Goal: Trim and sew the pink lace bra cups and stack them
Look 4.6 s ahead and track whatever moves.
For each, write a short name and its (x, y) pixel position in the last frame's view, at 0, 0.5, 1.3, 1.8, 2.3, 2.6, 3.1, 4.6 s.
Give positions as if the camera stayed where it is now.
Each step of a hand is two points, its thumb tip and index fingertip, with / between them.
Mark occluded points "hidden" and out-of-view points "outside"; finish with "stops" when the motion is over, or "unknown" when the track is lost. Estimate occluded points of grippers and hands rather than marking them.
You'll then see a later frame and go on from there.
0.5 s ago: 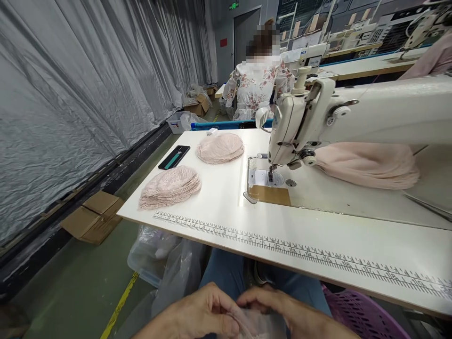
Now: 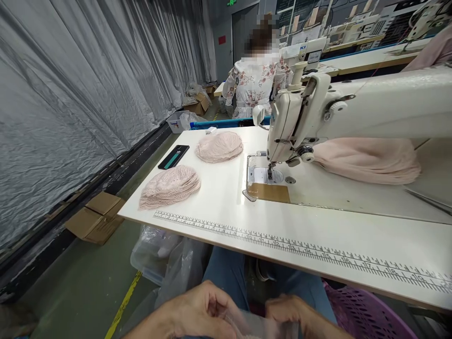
pink lace bra cup: (260, 329) (258, 337) outside outside outside outside outside outside
left hand: outside/(249, 330) outside/(255, 337) outside outside outside outside outside outside

